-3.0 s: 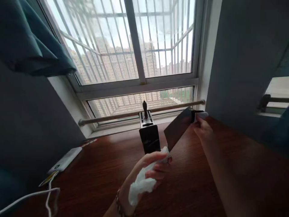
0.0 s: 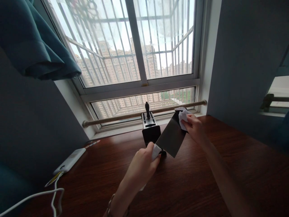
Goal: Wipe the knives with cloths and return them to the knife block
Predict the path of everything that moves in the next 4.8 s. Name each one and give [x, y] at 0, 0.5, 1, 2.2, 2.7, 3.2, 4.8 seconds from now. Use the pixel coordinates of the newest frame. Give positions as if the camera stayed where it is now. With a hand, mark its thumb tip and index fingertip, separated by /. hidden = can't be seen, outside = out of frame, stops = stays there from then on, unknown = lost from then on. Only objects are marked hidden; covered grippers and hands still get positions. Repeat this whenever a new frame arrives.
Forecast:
cleaver with white-wrapped handle: [171, 139] [164, 147] [166, 141] [160, 154] [157, 139] [165, 136] [147, 119]
black and white cloth: [182, 118] [173, 126] [193, 123] [189, 128] [187, 133] [187, 132] [173, 139]
left hand: [158, 155]/[157, 156] [155, 157]/[155, 158] [152, 157]/[149, 159] [140, 168]/[138, 167] [139, 155]/[135, 155] [152, 152]/[147, 155] [143, 141]/[138, 143]
right hand: [183, 120]/[181, 120] [166, 136]/[161, 131] [195, 116]/[196, 119] [187, 121]/[187, 125] [185, 121]/[185, 124] [188, 118]/[184, 118] [179, 127]/[174, 127]

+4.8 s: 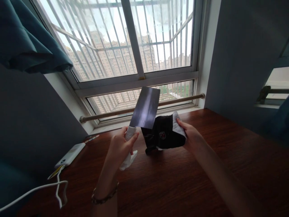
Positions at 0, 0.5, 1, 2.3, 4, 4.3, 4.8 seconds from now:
cleaver with white-wrapped handle: [144, 113] [120, 110] [130, 111] [86, 116] [188, 143] [177, 137] [184, 149]
black and white cloth: [170, 131] [157, 174] [167, 166] [107, 179] [204, 138] [209, 131] [195, 134]
left hand: [140, 134]/[136, 136] [117, 136]/[114, 137] [125, 137]/[121, 139] [88, 144]/[83, 149] [182, 157]/[179, 157] [175, 151]/[176, 156] [179, 160]/[185, 167]
right hand: [176, 120]/[171, 120] [156, 187]/[152, 174] [168, 160]/[167, 165] [105, 192]/[103, 186] [203, 136]/[201, 133] [216, 131]/[210, 128] [198, 144]/[193, 134]

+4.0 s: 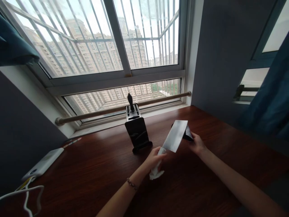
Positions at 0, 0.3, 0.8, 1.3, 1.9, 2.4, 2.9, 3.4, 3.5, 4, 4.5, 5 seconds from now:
cleaver with white-wrapped handle: [173, 140] [164, 134] [169, 146] [173, 141] [173, 142] [168, 148] [173, 135] [173, 145] [174, 145] [172, 142] [175, 141] [171, 162]
black and white cloth: [188, 134] [193, 127] [180, 131] [187, 138] [202, 126] [176, 142] [172, 152] [185, 139] [187, 136] [190, 139] [189, 144] [189, 176]
left hand: [167, 154]/[165, 154] [161, 149]/[162, 153] [165, 157]/[169, 163] [169, 157]/[166, 157] [168, 156]/[166, 158] [168, 159]/[168, 159] [166, 158]/[167, 155] [167, 158]/[167, 159] [167, 159]/[167, 160] [163, 157]/[163, 157] [164, 156]/[162, 154] [164, 150]/[153, 138]
right hand: [187, 132]/[186, 130] [199, 127]/[193, 125] [182, 140]/[178, 131] [185, 136]/[182, 134] [205, 126]/[199, 122] [178, 145]/[173, 141] [175, 158]/[170, 157] [191, 142]/[182, 138] [192, 140]/[184, 134] [190, 133]/[186, 131] [186, 137]/[185, 133] [206, 184]/[200, 177]

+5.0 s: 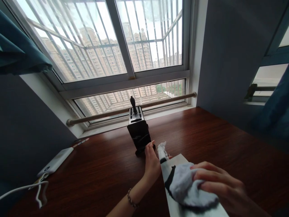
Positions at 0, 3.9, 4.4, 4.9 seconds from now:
cleaver with white-wrapped handle: [174, 168] hidden [125, 103] [128, 107]
black and white cloth: [191, 187] hidden hidden [213, 173]

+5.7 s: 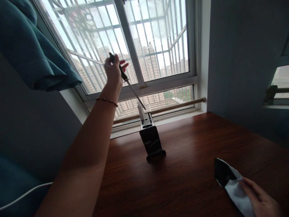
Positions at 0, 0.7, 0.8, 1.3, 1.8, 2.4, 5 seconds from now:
black and white cloth: [232, 184] [172, 160] [175, 157] [181, 152] [190, 144] [186, 151] hidden
black-handled honing steel: [128, 82] [173, 147] [181, 154] [185, 154] [175, 148] [176, 150] [177, 152]
left hand: [115, 58]/[117, 59] [141, 135]/[148, 133] [151, 143]/[156, 141] [179, 177]/[180, 167] [165, 178]/[170, 168] [171, 168]/[172, 169] [174, 171]/[175, 178]
right hand: [242, 183]/[241, 181] [180, 163]/[181, 148] [181, 157]/[183, 145] [186, 151]/[184, 145] [193, 148]/[191, 142] [187, 152]/[184, 147] unknown

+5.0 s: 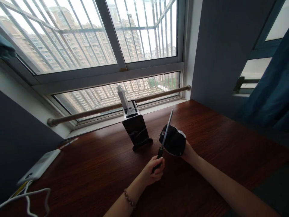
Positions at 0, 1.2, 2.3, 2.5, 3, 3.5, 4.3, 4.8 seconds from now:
black and white cloth: hidden [179, 131] [193, 125] [193, 126] [184, 129] [169, 145] [169, 148] [172, 145]
black-handled honing steel: [164, 140] [172, 145] [176, 146] [175, 146] [172, 144] [172, 142] [169, 142] [164, 140]

